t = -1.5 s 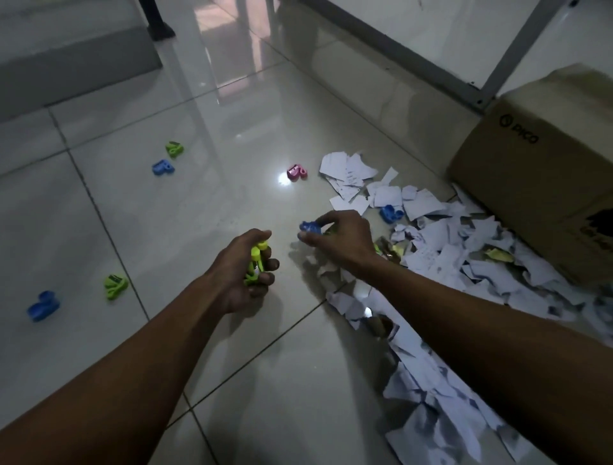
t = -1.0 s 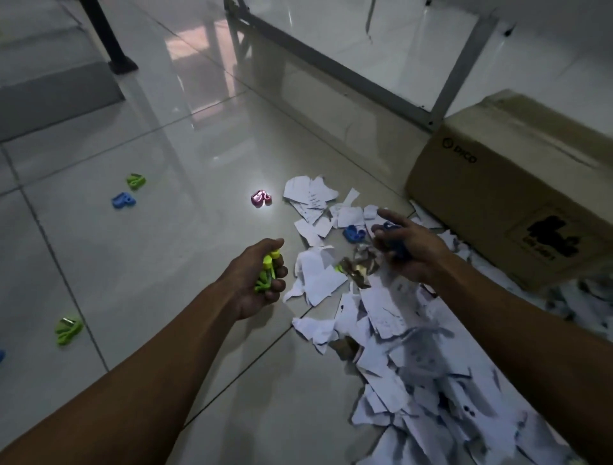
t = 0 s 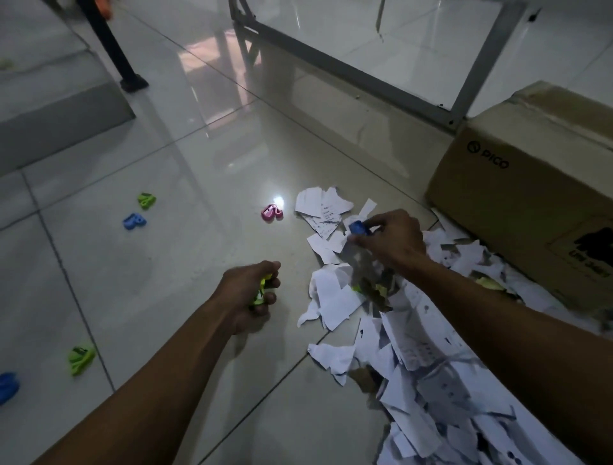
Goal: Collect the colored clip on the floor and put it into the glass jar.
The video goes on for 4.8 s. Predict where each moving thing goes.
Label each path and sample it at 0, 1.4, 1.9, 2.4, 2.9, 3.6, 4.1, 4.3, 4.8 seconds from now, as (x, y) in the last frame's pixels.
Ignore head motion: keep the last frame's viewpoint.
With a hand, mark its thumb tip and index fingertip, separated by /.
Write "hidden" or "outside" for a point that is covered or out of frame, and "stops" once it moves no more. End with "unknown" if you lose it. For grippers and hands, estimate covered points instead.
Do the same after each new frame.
bunch of yellow and green clips: (261, 292) (298, 146) hidden hidden hidden hidden hidden hidden hidden
blue plastic clip: (359, 229) (457, 76) hidden hidden hidden hidden hidden hidden hidden
pink plastic clip: (272, 213) (323, 93) hidden hidden hidden hidden hidden hidden hidden
left hand: (283, 269)/(277, 277) (304, 47)/(342, 92) unknown
right hand: (348, 233)/(363, 223) (485, 38)/(426, 113) unknown

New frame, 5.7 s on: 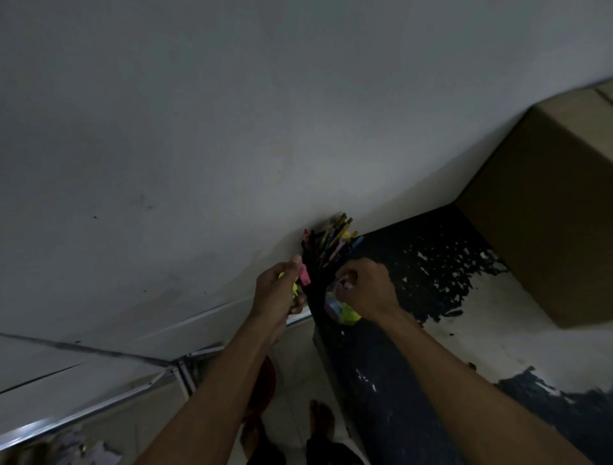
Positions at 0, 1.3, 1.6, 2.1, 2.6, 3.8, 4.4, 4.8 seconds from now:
bunch of yellow and green clips: (295, 290) (359, 290) hidden hidden hidden hidden hidden hidden
pink plastic clip: (304, 274) hidden hidden hidden (348, 296) hidden hidden hidden
left hand: (299, 256)/(305, 278) (359, 296)/(358, 275) (368, 302)/(365, 284) (359, 306)/(355, 269) (349, 306)/(333, 284) outside unknown
right hand: (338, 290)/(337, 275) (374, 281)/(368, 274) (373, 283)/(366, 278) (371, 285)/(366, 281) (365, 287)/(364, 289) outside unknown

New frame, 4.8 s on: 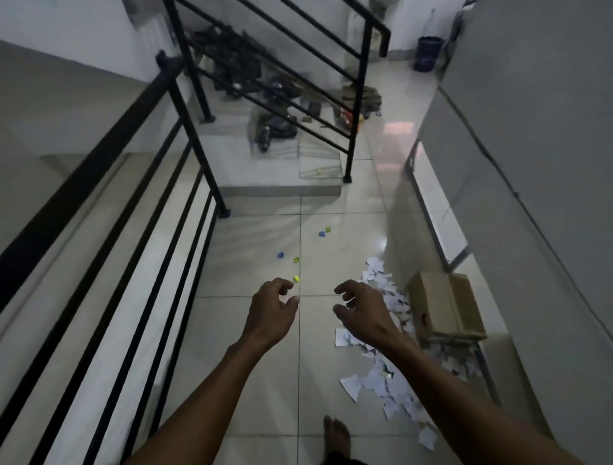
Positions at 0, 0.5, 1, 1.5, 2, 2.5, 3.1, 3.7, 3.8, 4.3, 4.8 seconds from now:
yellow plastic clip: (296, 279) (296, 279) (296, 279) (296, 279) (296, 279) (296, 279) (296, 279) (295, 278) (295, 278) (294, 277) (306, 258)
green plastic clip: (260, 299) (260, 299) (260, 299) (260, 299) (260, 299) (260, 299) (263, 298) (263, 280) (266, 279) (272, 274) hidden
green plastic clip: (264, 286) (264, 286) (264, 286) (264, 286) (264, 286) (264, 286) (264, 286) (284, 276) (290, 273) hidden hidden
left hand: (296, 295)/(292, 284) (264, 235)/(263, 230) (245, 220)/(244, 215) (251, 269)/(251, 266) (258, 289)/(258, 285) (255, 285)/(255, 288) (265, 294)/(262, 290) (264, 275)/(265, 276) (268, 275)/(270, 277) (280, 268)/(276, 270) (282, 254)/(280, 258)
right hand: (335, 304)/(335, 290) (293, 241)/(295, 234) (268, 218)/(271, 214) (274, 260)/(275, 257) (272, 295)/(274, 287) (271, 293)/(274, 290) (262, 284)/(267, 278) (280, 280)/(282, 275) (287, 278)/(286, 272) (290, 276)/(295, 273) (304, 254)/(304, 256)

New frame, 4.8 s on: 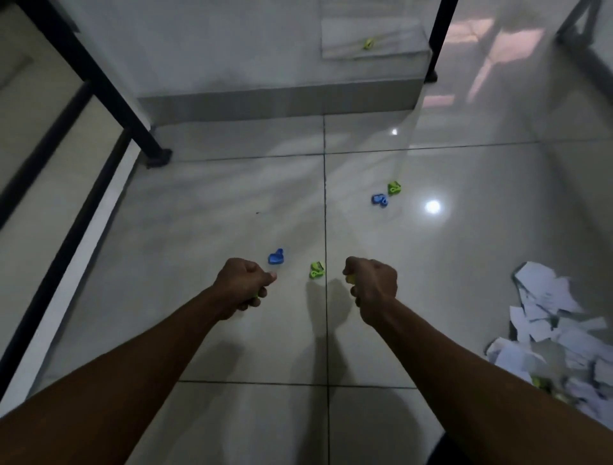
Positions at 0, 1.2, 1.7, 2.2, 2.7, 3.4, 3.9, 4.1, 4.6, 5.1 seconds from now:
green plastic clip: (394, 188) (394, 188) (394, 188) (394, 188) (394, 188) (394, 188) (397, 203) (432, 221) (577, 292) hidden
blue plastic clip: (379, 200) (379, 200) (379, 200) (379, 200) (379, 200) (375, 199) (357, 203) (386, 210) (520, 222) outside
blue plastic clip: (277, 257) (291, 242) (366, 201) (352, 175) hidden hidden hidden hidden hidden hidden
green plastic clip: (317, 270) (344, 262) (411, 245) (420, 215) (419, 207) hidden hidden hidden hidden hidden
yellow plastic clip: (351, 279) hidden (408, 263) (416, 234) (411, 221) hidden hidden hidden (561, 314) outside
green plastic clip: hidden hidden (360, 197) (346, 178) (358, 195) (353, 200) (348, 203) (379, 207) (526, 211) hidden
left hand: (276, 273)/(268, 285) (305, 241)/(290, 244) (371, 194)/(372, 197) (358, 166)/(361, 176) (379, 189)/(369, 194) (388, 196)/(373, 194) (379, 190)/(363, 203) (411, 196)/(387, 211) (566, 202)/(523, 222) unknown
right hand: (345, 272)/(347, 277) (327, 242)/(331, 255) (413, 237)/(403, 242) (414, 217)/(427, 206) (404, 202)/(420, 202) (388, 182)/(403, 186) (396, 200)/(402, 204) (427, 216)/(429, 225) (593, 281)/(581, 289) unknown

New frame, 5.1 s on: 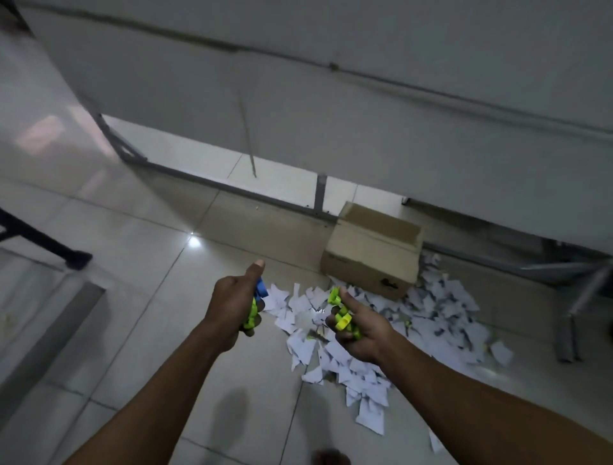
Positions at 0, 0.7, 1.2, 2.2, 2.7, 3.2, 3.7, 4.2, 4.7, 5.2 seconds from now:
green plastic clip: (334, 295) outside hidden hidden hidden outside hidden hidden hidden hidden
blue plastic clip: (261, 288) hidden hidden hidden hidden outside outside outside outside outside
green plastic clip: (251, 314) hidden hidden hidden hidden outside outside outside outside outside

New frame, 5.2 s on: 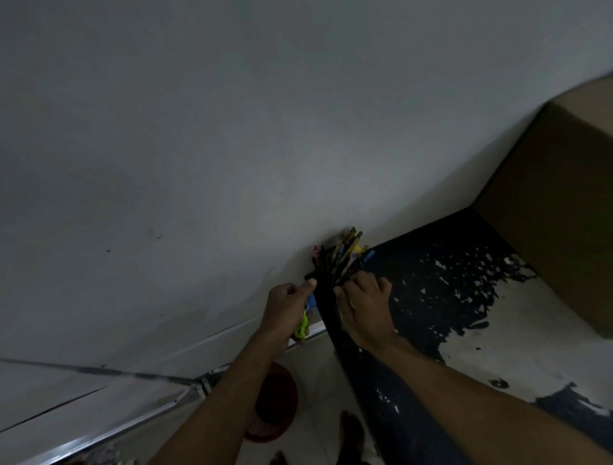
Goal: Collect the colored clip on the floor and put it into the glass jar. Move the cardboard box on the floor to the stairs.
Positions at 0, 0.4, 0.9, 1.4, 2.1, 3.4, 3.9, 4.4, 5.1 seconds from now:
green plastic clip: (303, 326) (327, 327) hidden hidden hidden hidden hidden hidden hidden
left hand: (312, 279)/(308, 305) (347, 278)/(338, 295) (375, 299)/(373, 271) (384, 270)/(371, 284) (382, 296)/(371, 283) (351, 313)/(346, 292) (324, 308)/(318, 289) (153, 411)/(141, 385) outside
right hand: (342, 286)/(344, 297) (382, 283)/(375, 283) (404, 299)/(399, 300) (395, 291)/(387, 293) (396, 293)/(387, 297) (364, 295)/(351, 281) (354, 285)/(356, 274) (217, 362)/(211, 344) outside

